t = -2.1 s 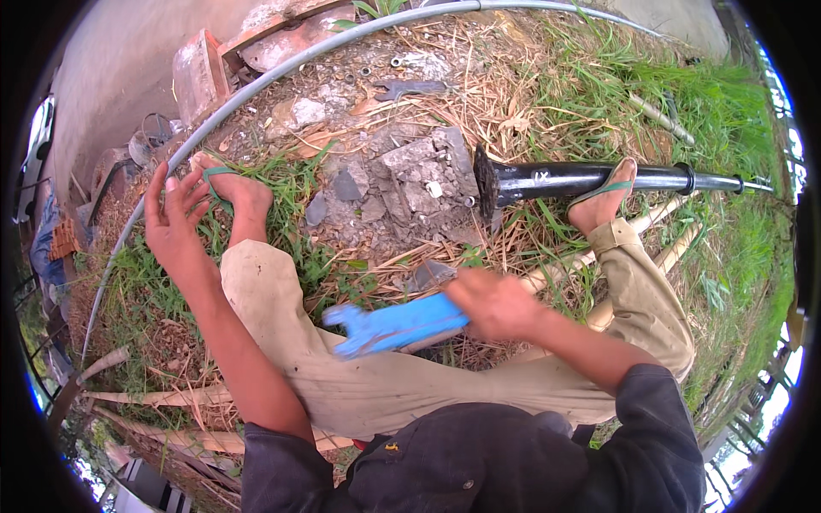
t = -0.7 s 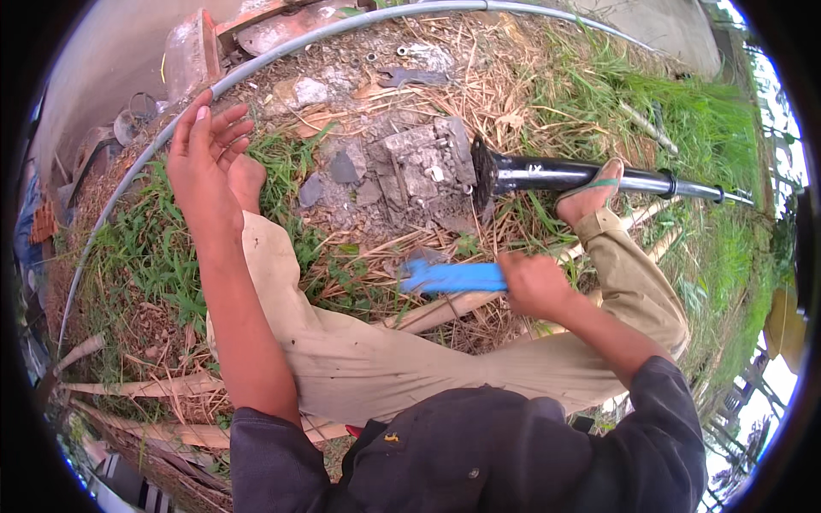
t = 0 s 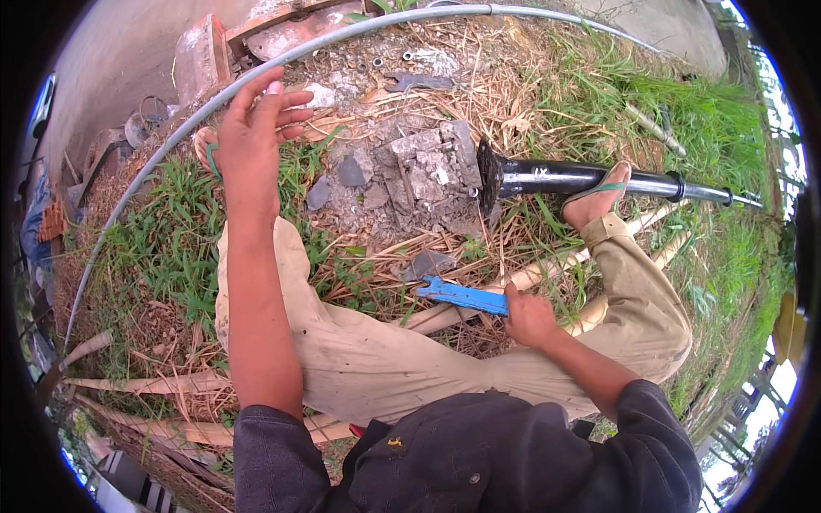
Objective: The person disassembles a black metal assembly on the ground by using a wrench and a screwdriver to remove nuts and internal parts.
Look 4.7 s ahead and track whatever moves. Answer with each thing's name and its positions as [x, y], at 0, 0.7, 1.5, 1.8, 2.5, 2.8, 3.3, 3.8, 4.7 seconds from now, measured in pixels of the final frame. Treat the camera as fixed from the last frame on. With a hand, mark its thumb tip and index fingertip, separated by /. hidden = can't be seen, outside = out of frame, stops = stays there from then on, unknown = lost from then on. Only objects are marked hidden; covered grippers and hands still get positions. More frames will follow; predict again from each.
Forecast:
blue open-end wrench: [467, 298] [466, 252] stops
left hand: [273, 85]/[284, 73] [364, 81]/[358, 67] [376, 89]/[367, 73] [375, 88]/[365, 72] [362, 88]/[360, 66] [360, 88]/[357, 68] [352, 87]/[351, 67] [356, 88]/[354, 68] [367, 90]/[362, 74]
right hand: [512, 320]/[515, 299] [467, 207]/[486, 204] [460, 195]/[477, 202] [460, 198]/[479, 204] [462, 203]/[482, 190] [464, 198]/[482, 198] [462, 197]/[482, 194] [470, 199]/[481, 189] [446, 200]/[458, 191]

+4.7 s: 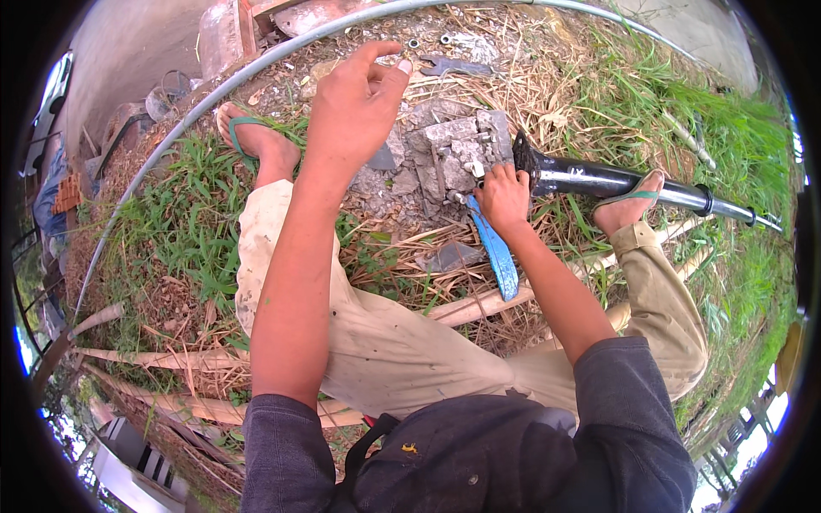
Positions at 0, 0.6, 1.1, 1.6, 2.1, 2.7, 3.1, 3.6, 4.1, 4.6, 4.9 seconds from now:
steel hex nut: hidden [506, 168] [509, 169] [505, 172] [505, 155] [450, 151] [452, 151] [453, 150] [454, 149] hidden hidden
left hand: [404, 71]/[398, 53] [472, 141]/[472, 121] [508, 182]/[511, 156] [501, 149]/[497, 152] [472, 113]/[481, 114] [326, 23]/[347, 21] [322, 22]/[345, 18] [327, 23]/[351, 22] [332, 22]/[358, 21] [365, 30]/[377, 29] [358, 28]/[371, 25]
right hand: [477, 190]/[490, 181] [518, 173]/[500, 164] [525, 174]/[507, 154] [521, 179]/[500, 160] [505, 158]/[498, 147] [456, 161]/[458, 147] [457, 160]/[456, 146] [456, 158]/[453, 145] [454, 158]/[460, 147] [460, 157]/[467, 143] [461, 150]/[470, 141]

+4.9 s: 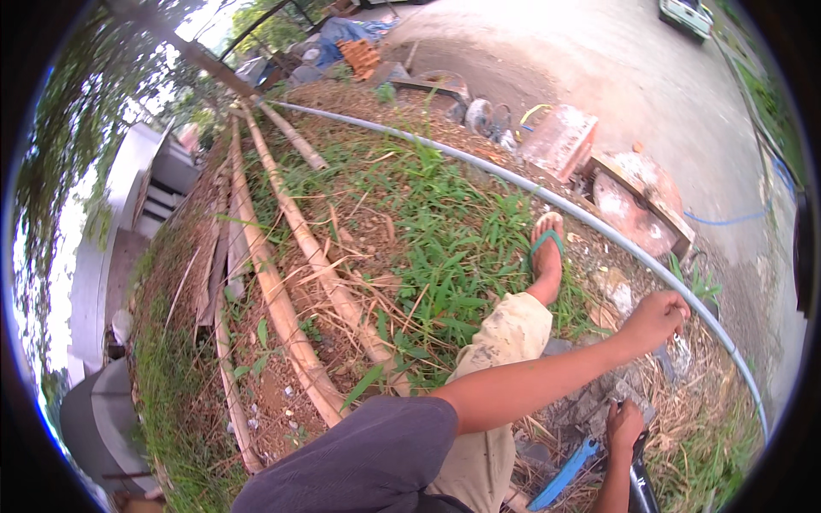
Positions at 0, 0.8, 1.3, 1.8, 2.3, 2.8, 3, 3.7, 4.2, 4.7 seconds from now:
left hand: [679, 313]/[682, 317] [680, 314]/[681, 318] [678, 309]/[680, 314] [685, 313]/[687, 314] [671, 298]/[675, 301] [673, 292]/[675, 297] [668, 292]/[670, 296] [667, 290]/[668, 297] [671, 291]/[672, 297] [676, 296]/[676, 301]

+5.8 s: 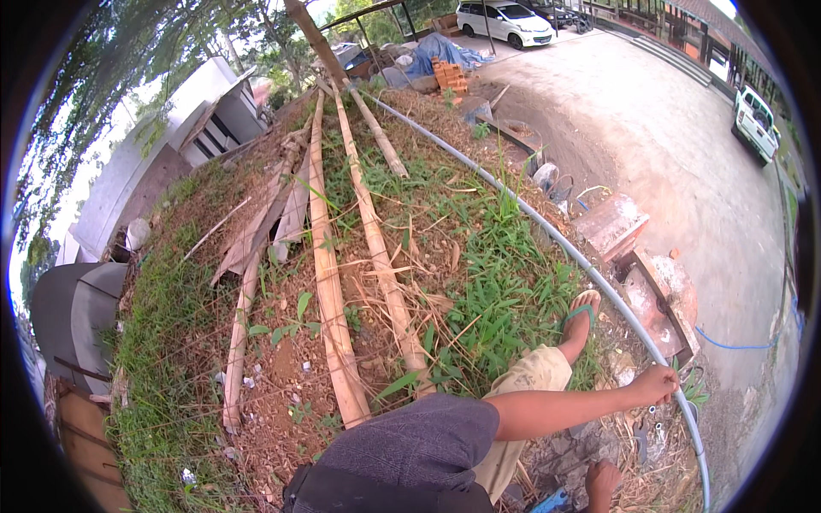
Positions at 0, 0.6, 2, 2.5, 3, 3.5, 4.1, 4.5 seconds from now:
left hand: [671, 387]/[672, 391] [671, 388]/[671, 392] [672, 391]/[672, 395] [673, 390]/[673, 395] [672, 393]/[671, 398] [676, 394]/[679, 398] [675, 400]/[675, 406] [677, 403]/[676, 409]

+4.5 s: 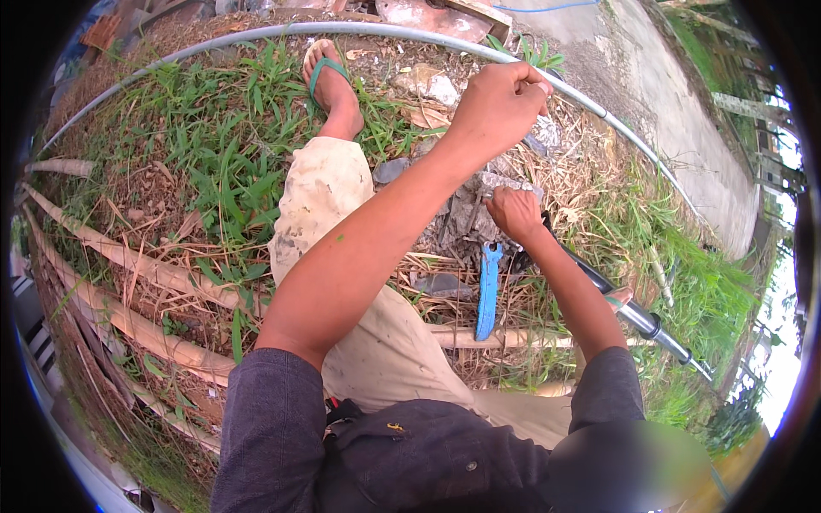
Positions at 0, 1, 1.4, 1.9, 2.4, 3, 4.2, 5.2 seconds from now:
left hand: [544, 90]/[546, 97] [545, 96]/[550, 100] [552, 101]/[554, 107] [540, 111]/[544, 115] [542, 115]/[546, 118] [550, 116]/[553, 122] [553, 109]/[560, 117] [474, 87]/[482, 92]
right hand: [485, 203]/[503, 205] [486, 201]/[506, 207] [485, 207]/[505, 198] [481, 206]/[498, 206] [484, 208]/[497, 203] [482, 206]/[495, 201] [480, 202]/[492, 201] [485, 201]/[490, 192]

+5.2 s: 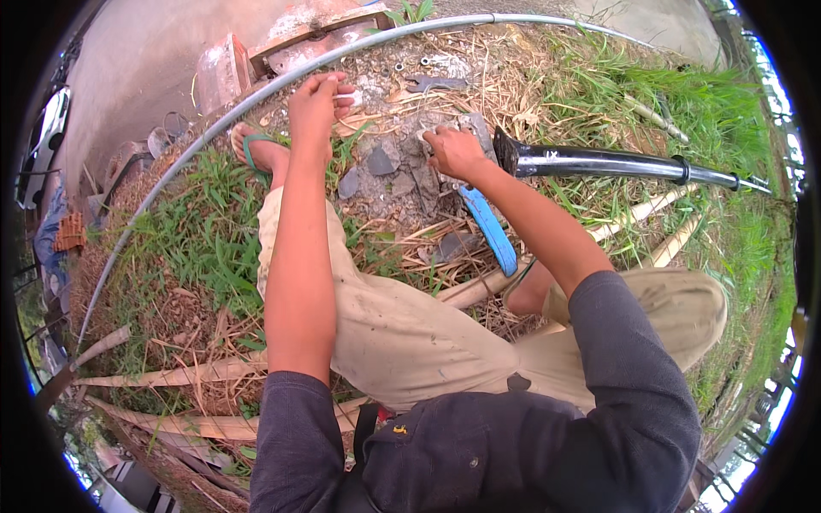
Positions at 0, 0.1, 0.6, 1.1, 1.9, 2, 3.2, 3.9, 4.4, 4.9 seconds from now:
steel hex nut: hidden hidden hidden hidden hidden hidden [440, 148] [479, 133] stops
left hand: [334, 77]/[346, 76] [342, 72]/[353, 71] [372, 33]/[384, 33] [327, 51]/[334, 48] [317, 46]/[325, 41] [307, 45]/[315, 40] [321, 22]/[332, 16] [320, 19]/[332, 13] [325, 21]/[337, 14] [327, 20]/[339, 12]
right hand: [434, 153]/[436, 144] [435, 156]/[436, 146] [439, 167]/[432, 162] [369, 94]/[366, 90] [401, 69]/[403, 60] [415, 67]/[413, 62] [440, 154]/[445, 143] [480, 140]/[479, 128] [483, 142]/[487, 132] [477, 139]/[488, 131]

